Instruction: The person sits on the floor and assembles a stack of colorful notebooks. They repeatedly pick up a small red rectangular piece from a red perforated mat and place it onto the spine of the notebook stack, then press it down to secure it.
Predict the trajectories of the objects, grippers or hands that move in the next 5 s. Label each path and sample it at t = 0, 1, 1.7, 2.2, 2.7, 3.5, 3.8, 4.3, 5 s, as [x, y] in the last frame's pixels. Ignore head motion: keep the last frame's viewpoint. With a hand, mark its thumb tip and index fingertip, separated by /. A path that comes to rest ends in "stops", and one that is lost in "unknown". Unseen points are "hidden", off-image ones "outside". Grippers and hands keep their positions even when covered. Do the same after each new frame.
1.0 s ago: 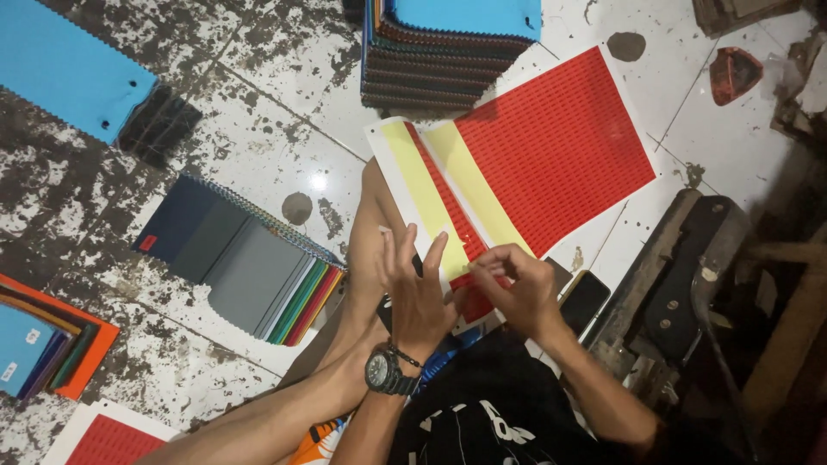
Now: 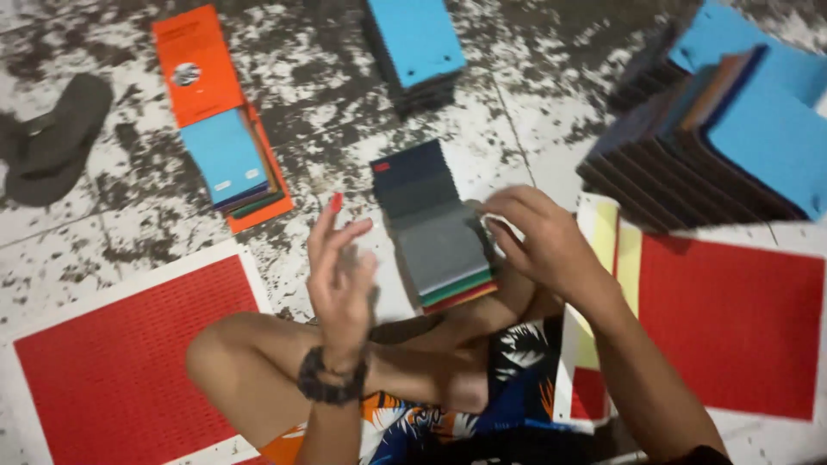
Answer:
small red sticker: [336, 203] [331, 165] [340, 165] [342, 164] [344, 168] [346, 158] [343, 157] hidden hidden
left hand: [372, 248]/[365, 221] [352, 187]/[346, 175] [359, 184]/[352, 172] [360, 185]/[354, 172] [358, 191]/[354, 177] [331, 170]/[359, 161] [335, 164]/[381, 173] [357, 201]/[367, 180] [366, 192]/[381, 179]
right hand: [486, 227]/[480, 210] [414, 176]/[419, 179] [410, 173]/[424, 179] [412, 179]/[416, 182] [413, 166]/[400, 155] [400, 177]/[395, 173] [397, 183]/[396, 180] [396, 169]/[397, 173] [405, 165]/[402, 145]

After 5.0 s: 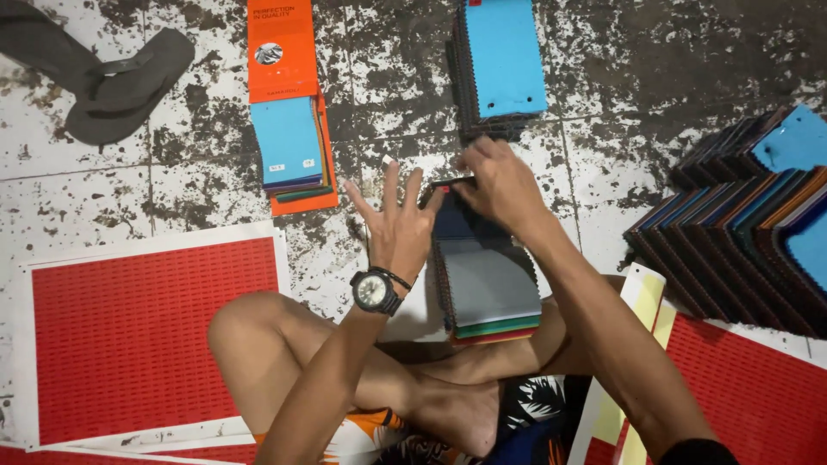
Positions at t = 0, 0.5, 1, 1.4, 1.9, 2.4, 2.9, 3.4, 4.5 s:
small red sticker: hidden hidden [405, 185] [432, 195] [440, 198] [445, 188] [444, 188] [443, 188] hidden
left hand: [422, 209]/[439, 200] [407, 211]/[419, 174] [395, 214]/[393, 170] [415, 219]/[420, 171] [421, 215]/[425, 170] [411, 214]/[427, 193] [413, 209]/[438, 197] [404, 209]/[429, 178] [412, 209]/[430, 199]
right hand: [462, 190]/[464, 171] [457, 183]/[462, 186] [460, 192]/[464, 194] [455, 211]/[452, 203] [452, 207]/[448, 206] [456, 194]/[456, 193] [452, 195]/[457, 198] [460, 184]/[463, 186] [455, 191]/[454, 193]

